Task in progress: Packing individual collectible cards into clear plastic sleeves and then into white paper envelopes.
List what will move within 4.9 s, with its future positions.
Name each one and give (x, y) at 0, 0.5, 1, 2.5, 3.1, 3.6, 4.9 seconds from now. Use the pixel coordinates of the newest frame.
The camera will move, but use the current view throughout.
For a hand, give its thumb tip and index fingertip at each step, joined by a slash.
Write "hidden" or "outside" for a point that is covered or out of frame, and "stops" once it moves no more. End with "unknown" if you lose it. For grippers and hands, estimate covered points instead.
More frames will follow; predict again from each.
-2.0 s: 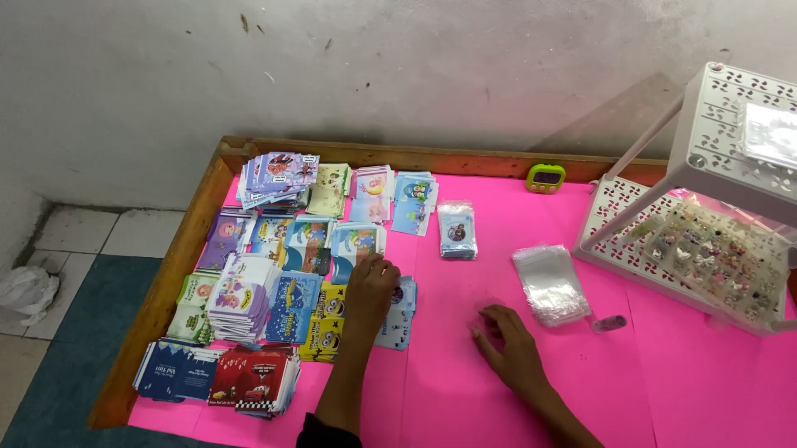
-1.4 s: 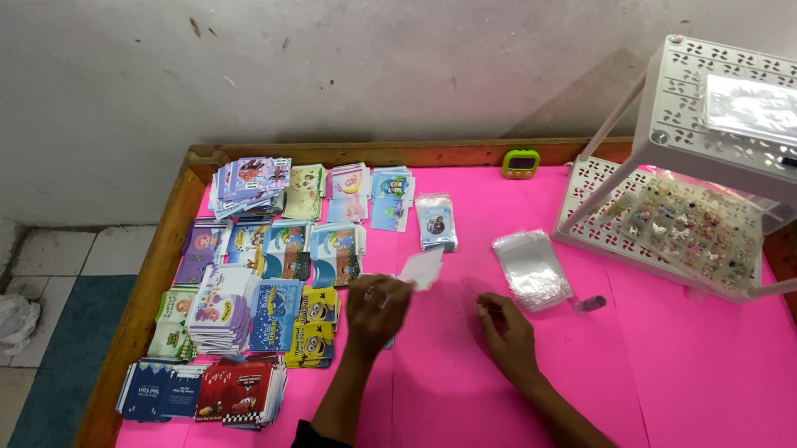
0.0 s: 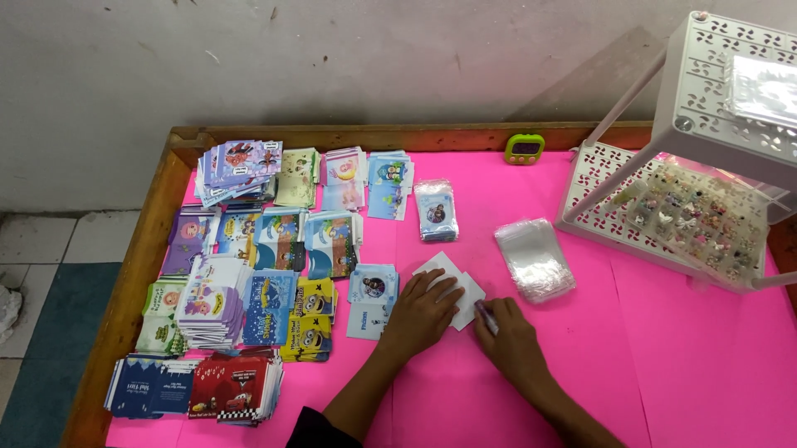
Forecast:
small purple stick-shaped tool: (487, 317) (485, 304) (477, 290) (481, 297) (471, 285) (470, 327) (476, 293)
right hand: (477, 317)/(484, 310) (476, 302)/(482, 300) (466, 290)/(476, 285) (470, 300)/(480, 293) (462, 284)/(469, 279) (464, 331)/(471, 323) (465, 294)/(474, 287)

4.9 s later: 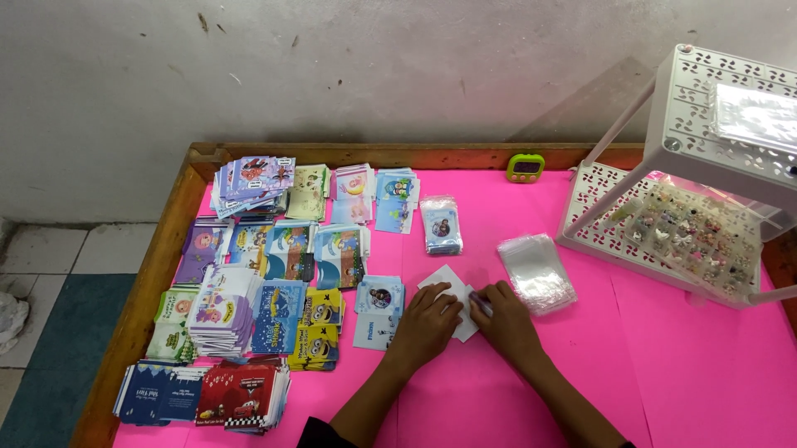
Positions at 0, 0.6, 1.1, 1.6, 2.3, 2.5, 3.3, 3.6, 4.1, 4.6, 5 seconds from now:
small purple stick-shaped tool: (481, 305) (473, 341) (476, 350) (481, 309) (494, 325) (471, 352) (484, 305) (488, 309) (492, 318) (492, 326) (488, 319)
left hand: (460, 316)/(462, 306) (458, 315)/(458, 306) (458, 314)/(460, 307) (458, 318)/(460, 306) (458, 316)/(456, 308) (458, 313)/(455, 302) (452, 307)/(451, 288) (448, 310)/(459, 295) (438, 309)/(456, 292) (439, 309)/(457, 293) (441, 310)/(459, 298)
right hand: (470, 305)/(479, 299) (467, 346)/(474, 341) (464, 350)/(470, 344) (470, 312)/(478, 304) (486, 326)/(495, 322) (462, 351)/(467, 345) (473, 303)/(481, 299) (477, 311)/(486, 304) (484, 317)/(491, 314) (484, 327)/(489, 321) (477, 322)/(487, 317)

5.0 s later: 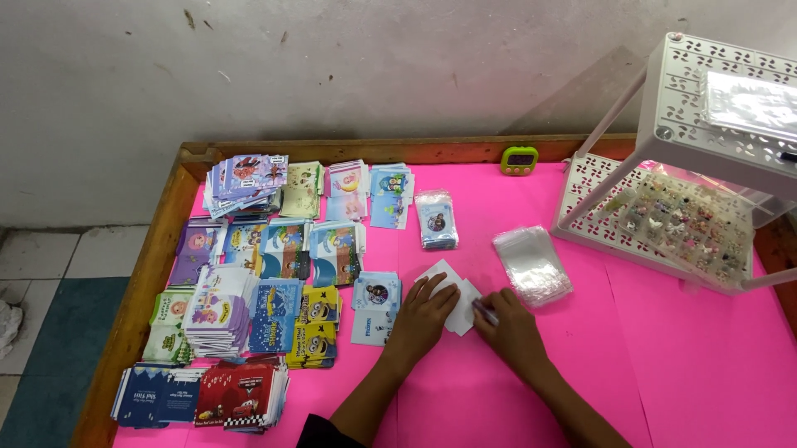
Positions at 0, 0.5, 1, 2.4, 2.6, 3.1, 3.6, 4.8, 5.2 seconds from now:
small purple stick-shaped tool: (486, 312) (482, 304) (489, 315) (482, 299) (472, 289) (464, 340) (489, 319) (477, 293) (491, 309)
left hand: (438, 305)/(456, 292) (442, 305)/(459, 293) (445, 303)/(447, 284) (445, 304)/(458, 295) (447, 304)/(457, 294) (447, 301)/(449, 286) (439, 304)/(455, 297) (452, 298)/(456, 291) (454, 299)/(455, 295)
right hand: (474, 315)/(484, 310) (470, 305)/(481, 300) (481, 316)/(489, 312) (471, 302)/(481, 295) (463, 289)/(471, 283) (459, 340)/(468, 338) (479, 319)/(489, 316) (469, 290)/(475, 285) (479, 306)/(487, 301)

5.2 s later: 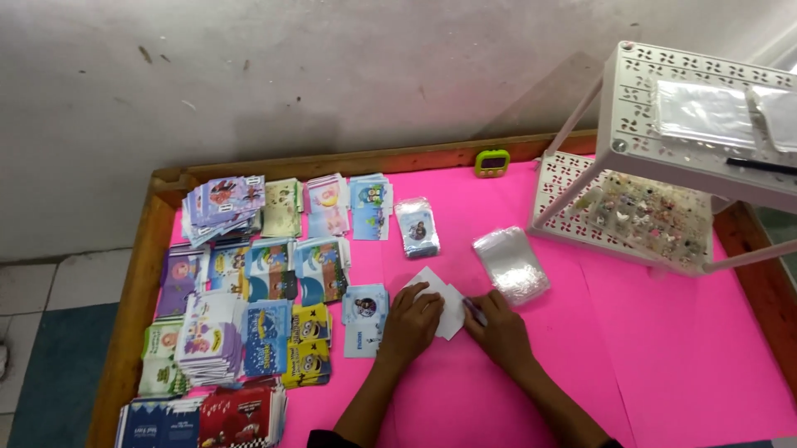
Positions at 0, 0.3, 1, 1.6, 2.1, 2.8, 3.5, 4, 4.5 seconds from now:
light blue printed paper envelope with white inside: (436, 301) (437, 301) (438, 304) (436, 303) (436, 305) (439, 304) (443, 310) (452, 318) (453, 310)
small purple stick-shaped tool: (476, 312) (459, 346) (464, 345) (474, 314) (468, 307) (463, 340) (481, 338) (574, 302) (566, 301)
left hand: (440, 306)/(441, 302) (437, 307)/(441, 301) (436, 307)/(441, 302) (438, 317)/(441, 308) (449, 327)/(446, 312) (443, 320)/(446, 312) (436, 323)/(448, 309) (456, 358)/(447, 323) (451, 339)/(448, 321)
right hand: (465, 310)/(471, 304) (447, 344)/(452, 339) (454, 342)/(457, 339) (462, 313)/(472, 306) (458, 309)/(466, 300) (456, 337)/(461, 330) (470, 339)/(470, 330) (558, 306)/(575, 295) (573, 314)/(612, 304)

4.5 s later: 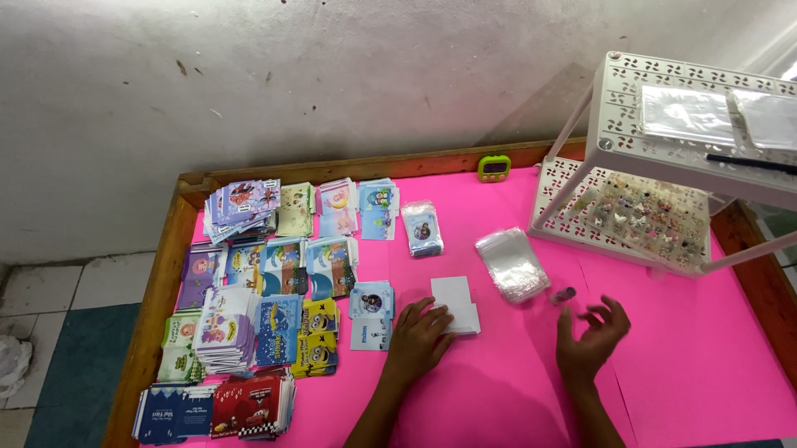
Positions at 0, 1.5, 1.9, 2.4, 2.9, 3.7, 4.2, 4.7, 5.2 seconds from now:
right hand: (570, 308)/(606, 298) (468, 329)/(473, 315) (468, 323)/(468, 319) (458, 337)/(464, 350) (457, 337)/(465, 349) (459, 338)/(464, 353) (474, 333)/(486, 350) (451, 336)/(464, 353) (475, 335)/(485, 350)

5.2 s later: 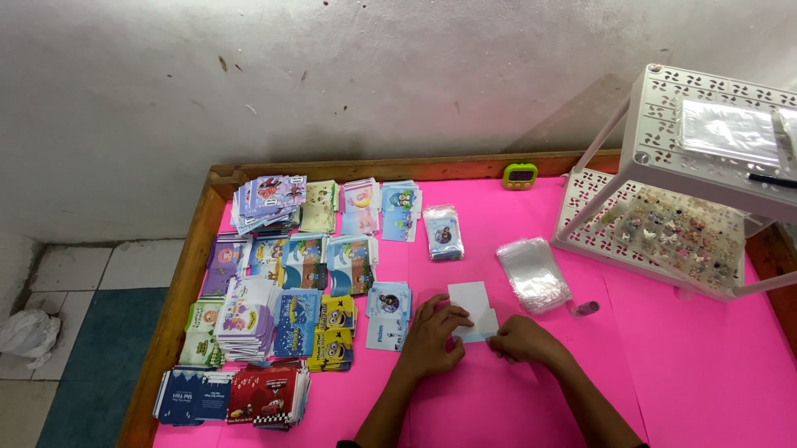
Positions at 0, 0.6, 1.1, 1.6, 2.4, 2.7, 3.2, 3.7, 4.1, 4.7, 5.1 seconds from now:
left hand: (459, 342)/(471, 325) (464, 344)/(470, 324) (459, 343)/(471, 327) (460, 342)/(471, 317) (466, 327)/(463, 320) (474, 320)/(471, 302) (477, 321)/(477, 307) (479, 319)/(477, 305) (473, 322)/(478, 309) stops
right hand: (491, 343)/(501, 359) (465, 344)/(479, 363) (499, 343)/(511, 357) (472, 342)/(483, 362) (486, 326)/(498, 311) (487, 329)/(489, 301) (486, 331)/(493, 309) (485, 330)/(492, 310) (489, 325)/(491, 314) (478, 303)/(491, 314) (491, 308)/(505, 318)

